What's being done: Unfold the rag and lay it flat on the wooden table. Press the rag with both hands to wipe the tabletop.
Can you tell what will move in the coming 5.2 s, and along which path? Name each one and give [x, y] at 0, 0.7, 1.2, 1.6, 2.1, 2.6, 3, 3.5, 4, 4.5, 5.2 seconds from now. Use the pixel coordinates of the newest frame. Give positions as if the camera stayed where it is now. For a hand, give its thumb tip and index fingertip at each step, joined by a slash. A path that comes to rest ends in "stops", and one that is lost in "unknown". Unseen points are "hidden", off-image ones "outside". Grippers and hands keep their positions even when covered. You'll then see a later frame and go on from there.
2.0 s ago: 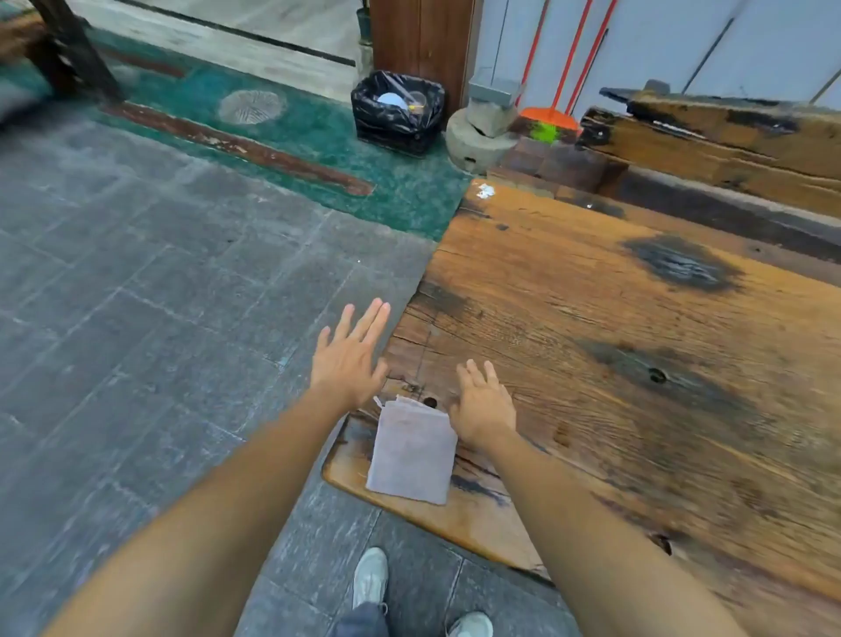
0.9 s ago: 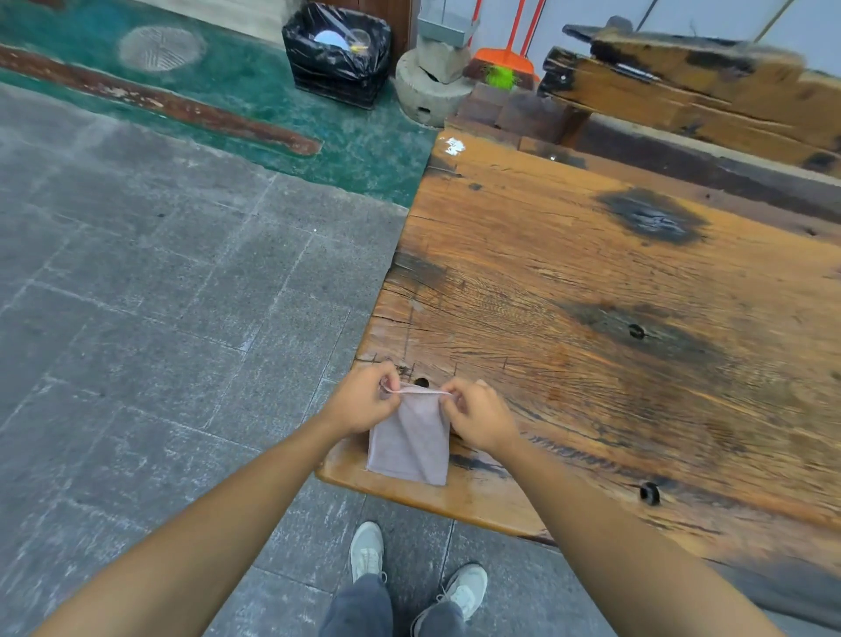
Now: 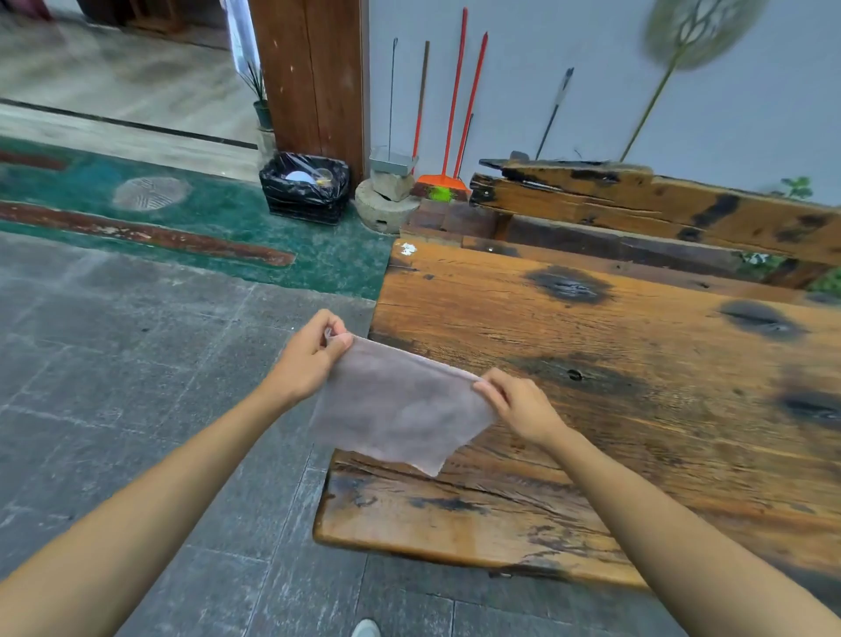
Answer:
pale lilac square rag: [398, 403] [450, 460] [406, 498] [411, 473] [411, 463] [412, 463] [415, 452] [428, 385] [446, 312] [454, 270] [459, 268]
left hand: [347, 336]/[340, 343] [369, 395]/[370, 383] [353, 426]/[355, 421] [361, 395]/[363, 394] [366, 375]/[367, 376] [403, 459]/[394, 430] [404, 436]/[398, 409] [419, 369]/[415, 349] [440, 295]/[436, 279] [446, 255]/[440, 242] [449, 255]/[445, 241]
right hand: [475, 383]/[484, 398] [533, 425]/[540, 452] [488, 458]/[486, 459] [485, 419]/[482, 427] [469, 408]/[474, 405] [417, 462]/[438, 438] [419, 435]/[439, 414] [435, 369]/[449, 355] [453, 303]/[464, 290] [458, 256]/[466, 246] [461, 256]/[468, 245]

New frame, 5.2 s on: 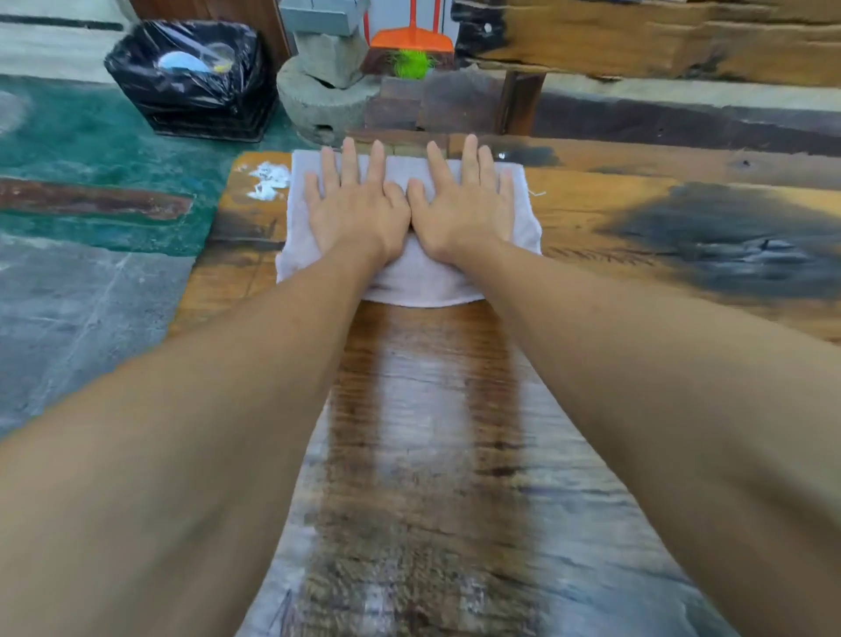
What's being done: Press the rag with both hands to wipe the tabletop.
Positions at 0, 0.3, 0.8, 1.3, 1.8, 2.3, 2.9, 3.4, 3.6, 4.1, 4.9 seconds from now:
pale lilac square rag: [410, 221] [425, 257] [479, 499] outside outside outside outside [609, 405] [596, 323] [575, 247] [663, 388]
left hand: [384, 180]/[371, 140] [405, 244]/[387, 197] [466, 505]/[443, 424] outside outside outside outside/[564, 598] [583, 330]/[552, 272] [571, 258]/[546, 209] [559, 183]/[537, 145] [658, 368]/[612, 314]
right hand: [419, 179]/[440, 143] [435, 243]/[454, 197] [494, 495]/[514, 415] outside outside outside outside [638, 337]/[666, 284] [622, 262]/[647, 218] [605, 187]/[615, 156] [687, 369]/[689, 308]

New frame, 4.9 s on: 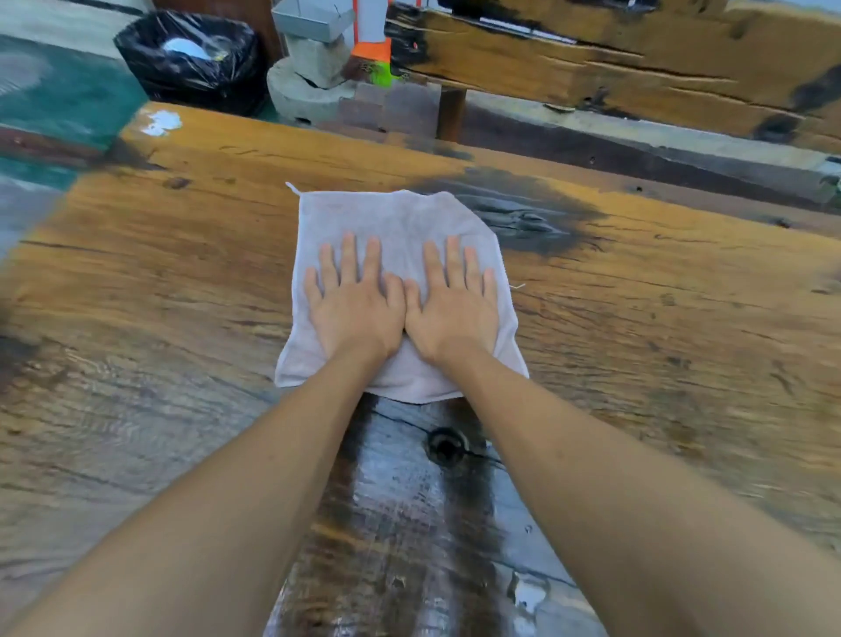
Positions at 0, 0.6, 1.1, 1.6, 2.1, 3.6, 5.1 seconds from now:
pale lilac square rag: [401, 296] [431, 581] outside outside outside [584, 243] [726, 492]
left hand: [387, 274]/[367, 236] [419, 573]/[394, 495] outside outside outside [588, 195]/[574, 168] [770, 504]/[725, 430]
right hand: [412, 280]/[434, 243] [449, 575]/[484, 496] outside outside outside [624, 207]/[643, 189] [741, 490]/[752, 433]

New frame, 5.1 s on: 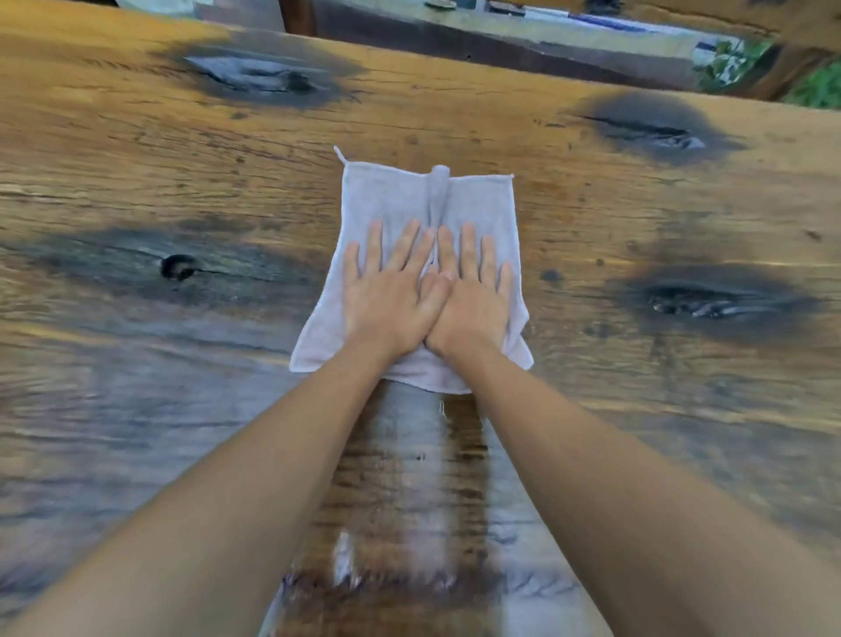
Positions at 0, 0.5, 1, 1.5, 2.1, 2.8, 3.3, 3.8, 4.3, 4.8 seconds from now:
pale lilac square rag: [424, 277] [450, 517] [462, 626] [467, 568] [482, 315] [499, 156] [494, 125] [515, 138] [556, 253] [649, 498]
left hand: [441, 274]/[424, 229] [469, 526]/[444, 445] [422, 625]/[407, 539] [430, 502]/[415, 432] [464, 266]/[455, 222] [485, 112]/[475, 76] [496, 72]/[473, 57] [546, 100]/[513, 85] [597, 236]/[552, 200] [696, 499]/[631, 422]
right hand: [430, 271]/[450, 230] [459, 509]/[492, 446] [514, 623]/[539, 555] [507, 503]/[533, 448] [517, 276]/[542, 243] [523, 113]/[544, 89] [520, 75]/[525, 67] [518, 131]/[534, 86] [559, 249]/[576, 203] [652, 485]/[677, 428]

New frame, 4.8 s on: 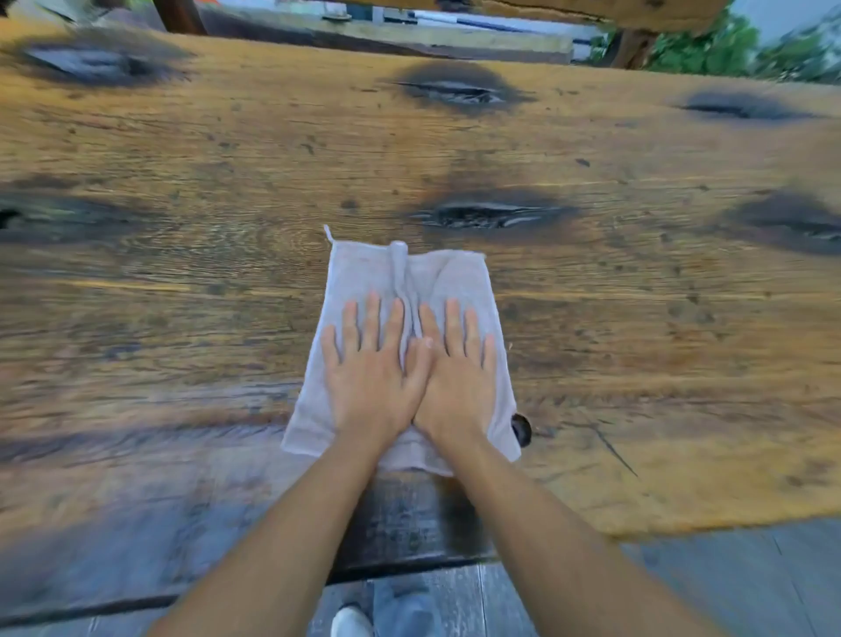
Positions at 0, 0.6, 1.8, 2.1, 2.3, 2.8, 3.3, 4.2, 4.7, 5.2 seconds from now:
pale lilac square rag: [406, 357] [446, 456] [465, 154] [459, 116] [455, 107] [461, 102] [505, 180] [636, 464] [632, 442] [602, 311]
left hand: [420, 342]/[392, 302] [420, 450]/[410, 398] [459, 109]/[431, 91] [454, 73]/[427, 53] [449, 59]/[428, 51] [462, 72]/[440, 56] [509, 174]/[490, 148] [662, 500]/[602, 468] [605, 402]/[570, 363] [580, 271]/[551, 240]
right hand: [411, 349]/[431, 303] [469, 448]/[500, 404] [469, 116]/[489, 90] [461, 77]/[476, 51] [457, 67]/[467, 47] [463, 82]/[472, 51] [510, 176]/[517, 145] [663, 496]/[656, 444] [658, 389]/[663, 362] [617, 270]/[637, 255]

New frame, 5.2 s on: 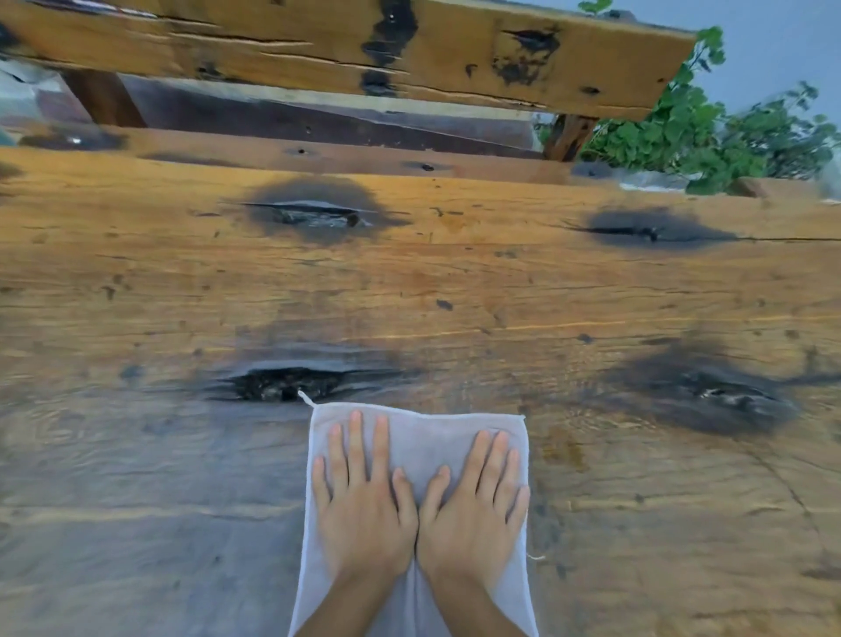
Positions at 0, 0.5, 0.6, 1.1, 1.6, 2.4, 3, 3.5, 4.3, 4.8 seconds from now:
pale lilac square rag: [415, 536] [427, 363] [426, 336] [428, 247] [428, 229] [464, 324] [551, 618] outside outside [588, 468]
left hand: [396, 477]/[376, 423] [412, 293]/[390, 259] [415, 269]/[391, 238] [418, 182]/[402, 166] [431, 162]/[420, 187] [490, 297]/[458, 265] [561, 579]/[499, 508] outside [569, 594]/[533, 537] [555, 383]/[526, 350]
right hand: [446, 474]/[486, 441] [453, 296]/[488, 274] [453, 274]/[487, 254] [447, 183]/[459, 168] [433, 181]/[431, 189] [469, 294]/[468, 266] [572, 564]/[586, 503] outside [658, 594]/[716, 581] [618, 382]/[662, 377]

